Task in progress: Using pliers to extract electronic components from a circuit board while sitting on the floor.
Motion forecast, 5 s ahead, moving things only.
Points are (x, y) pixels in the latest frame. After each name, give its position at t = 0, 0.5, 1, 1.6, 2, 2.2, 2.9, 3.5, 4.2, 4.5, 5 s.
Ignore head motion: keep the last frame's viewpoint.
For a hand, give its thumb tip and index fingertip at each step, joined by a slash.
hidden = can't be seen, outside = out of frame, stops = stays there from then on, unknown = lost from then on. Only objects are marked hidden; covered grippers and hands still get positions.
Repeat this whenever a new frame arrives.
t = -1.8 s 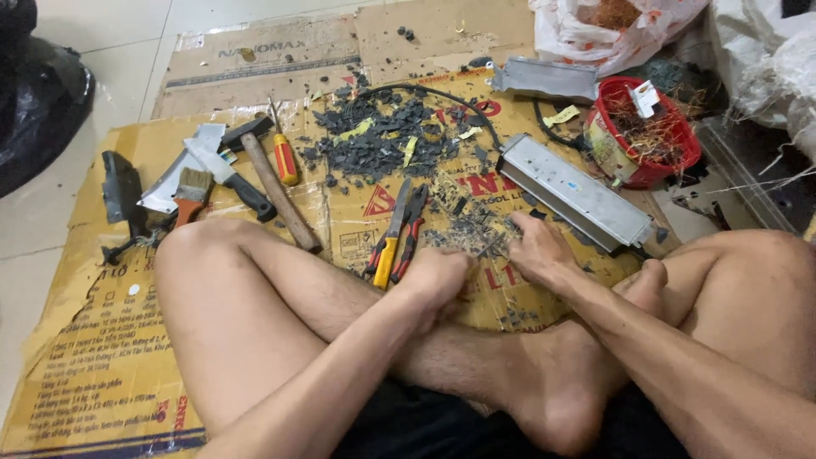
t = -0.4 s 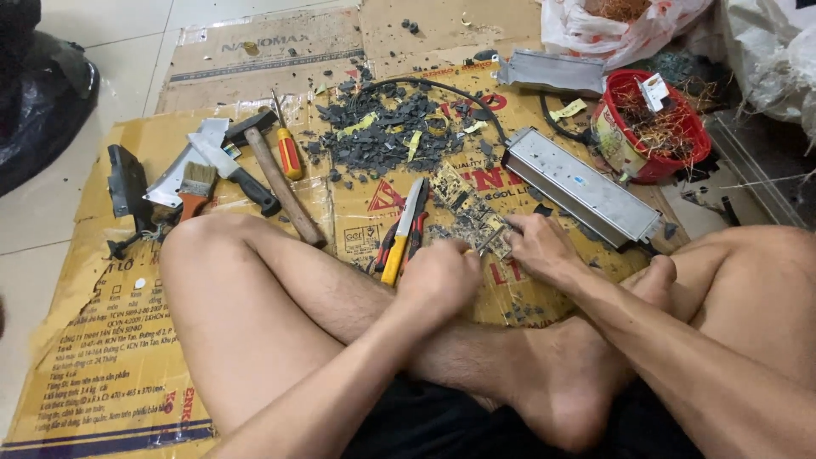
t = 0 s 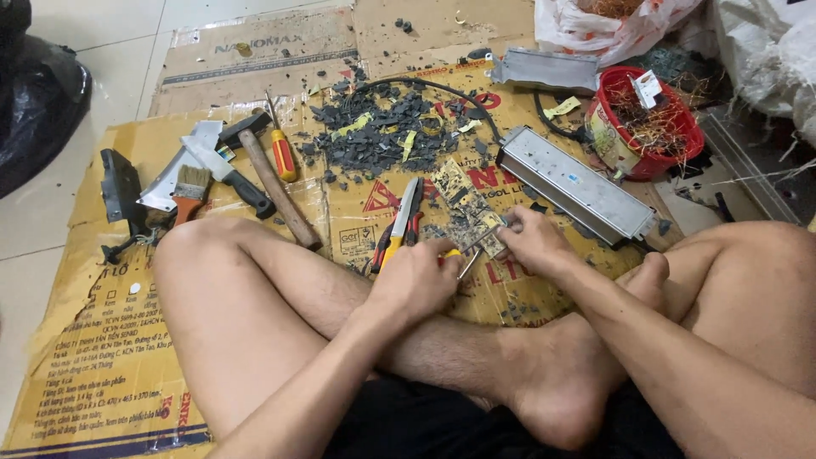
green and tan circuit board: (468, 207) (480, 202) (483, 214) (480, 225) (479, 222) (477, 222) (484, 221) (483, 225) (476, 222) stops
red and yellow screwdriver: (455, 252) (409, 220) (460, 207) stops
small amber-handled screwdriver: (467, 268) (467, 268) (454, 246) (491, 258) hidden hidden hidden hidden hidden hidden hidden
left hand: (454, 262)/(454, 255) (425, 236)/(404, 216) (450, 277)/(436, 275) (476, 266)/(473, 271) (478, 268)/(487, 267) (475, 269)/(480, 270) (494, 270)/(496, 258) (487, 269)/(492, 261) (487, 264)/(493, 256) (487, 259)/(492, 259) (487, 271)/(490, 267)
right hand: (501, 235)/(502, 231) (489, 239)/(517, 216) (514, 240)/(518, 236) (497, 277)/(515, 244) (504, 273)/(517, 246) (504, 272)/(515, 246) (502, 270)/(519, 248) (501, 272)/(520, 251) (512, 265)/(520, 243) (502, 261)/(513, 245) (504, 270)/(514, 242)

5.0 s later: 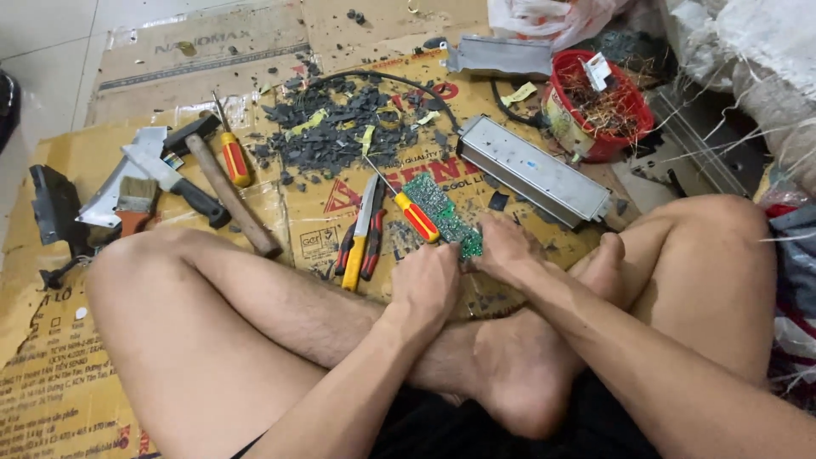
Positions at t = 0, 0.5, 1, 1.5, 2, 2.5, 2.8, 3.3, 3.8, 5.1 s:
green and tan circuit board: (441, 215) (449, 212) (437, 208) (446, 211) (446, 209) (441, 184) (445, 179) (452, 208) (450, 211) (656, 39)
small amber-handled screwdriver: hidden hidden hidden hidden hidden (419, 229) (424, 222) (425, 212) hidden (422, 202)
left hand: (453, 265)/(456, 260) (468, 269)/(472, 265) (469, 248)/(472, 254) (464, 265)/(473, 263) (449, 265)/(459, 261) (415, 236)/(415, 239) (415, 234)/(415, 235) (426, 226)/(426, 223) (401, 223)/(403, 221) (418, 213)/(415, 217)
right hand: (473, 262)/(481, 233) (482, 263)/(495, 240) (492, 245)/(497, 235) (489, 263)/(497, 243) (473, 265)/(487, 243) (450, 249)/(477, 227) (437, 236)/(461, 215) (485, 225)/(482, 245) (485, 235)/(483, 254) (687, 149)/(709, 163)

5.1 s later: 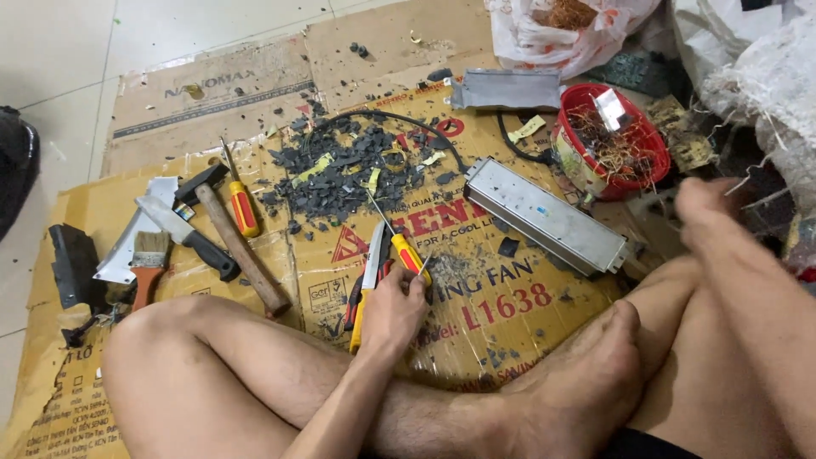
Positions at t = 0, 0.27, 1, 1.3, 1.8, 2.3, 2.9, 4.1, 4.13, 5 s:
red and yellow screwdriver: (404, 249) (404, 249) (404, 249) (404, 249) (404, 249) (404, 249) (404, 249) (214, 231) (230, 247) (230, 247)
small amber-handled screwdriver: (422, 266) (421, 263) (425, 264) (433, 268) (440, 285) (396, 289) (448, 286) (343, 287) stops
red and black pliers: (367, 282) (367, 282) (367, 282) (367, 282) (367, 282) (367, 282) (367, 282) (269, 296) stops
yellow-handled knife: (367, 289) (367, 289) (367, 289) (367, 289) (367, 289) (367, 289) (367, 289) (258, 312) stops
plain grey metal power supply case: hidden hidden hidden (679, 202) (691, 174) (493, 207) (437, 217) (488, 193) (490, 194) (492, 182)
wooden-handled hammer: (235, 240) (235, 240) (235, 240) (235, 240) (235, 240) (235, 240) (235, 240) (202, 220) (222, 255) (222, 255)
left hand: (418, 280)/(417, 280) (420, 281)/(418, 285) (421, 282)/(422, 289) (426, 284)/(425, 292) (428, 293)/(430, 294) (410, 293)/(400, 285) (428, 304)/(429, 283) (259, 256)/(231, 259) (247, 253)/(209, 257) (213, 286)/(189, 276)
right hand: (703, 182)/(728, 194) (745, 181)/(760, 190) unknown

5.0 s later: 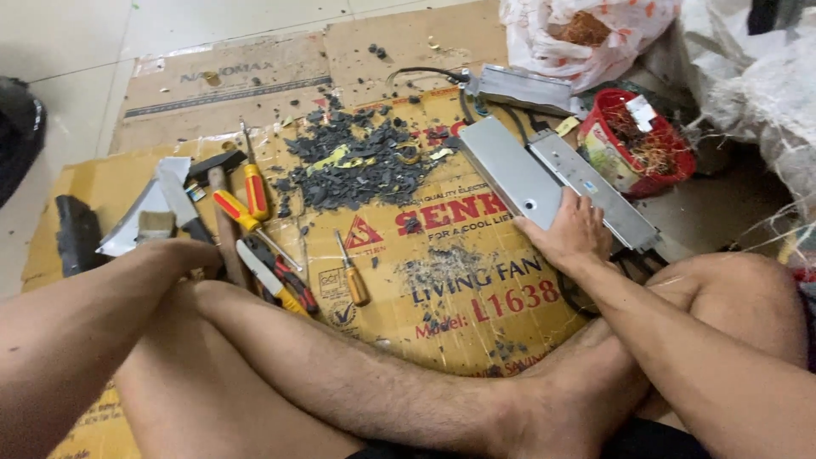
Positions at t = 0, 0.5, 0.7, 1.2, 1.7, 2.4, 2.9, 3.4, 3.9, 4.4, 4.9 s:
orange-handled paintbrush: (156, 229) (174, 195) (405, 230) (371, 191) (391, 231) (485, 195) (538, 198) (536, 178) (476, 147) (525, 201) (533, 240)
plain grey metal power supply case: (514, 172) (513, 177) (515, 172) (526, 170) (510, 186) (626, 157) (629, 160) (606, 169) (589, 176) (586, 178) (578, 188)
left hand: (220, 262)/(196, 251) (227, 223)/(207, 216) (380, 246)/(372, 241) (353, 211)/(348, 222) (375, 245)/(378, 249) (480, 218)/(479, 220) (508, 215)/(507, 225) (504, 186)/(503, 192) (470, 163)/(465, 168) (493, 233)/(497, 228) (479, 243)/(482, 240)
right hand: (519, 219)/(565, 194) (521, 226)/(563, 197) (521, 225)/(565, 197) (534, 225)/(576, 195) (516, 239)/(556, 205) (607, 205)/(651, 193) (608, 200)/(654, 195) (588, 214)/(641, 195) (573, 220)/(623, 197) (572, 219)/(626, 199) (568, 238)/(618, 206)

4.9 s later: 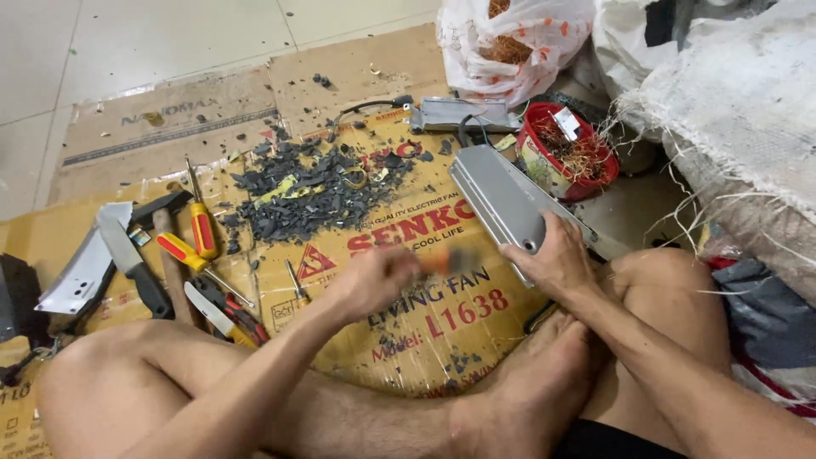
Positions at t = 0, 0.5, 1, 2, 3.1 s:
orange-handled paintbrush: (446, 260) (327, 199) (346, 179) (429, 156) (306, 272)
plain grey metal power supply case: (501, 201) (450, 222) (493, 191) (494, 184) (411, 268)
left hand: (405, 265)/(412, 260) (321, 232)/(321, 228) (353, 198)/(349, 207) (422, 175)/(420, 186) (275, 285)/(284, 278)
right hand: (494, 250)/(540, 215) (467, 264)/(493, 221) (493, 239)/(528, 215) (494, 232)/(526, 212) (459, 307)/(454, 255)

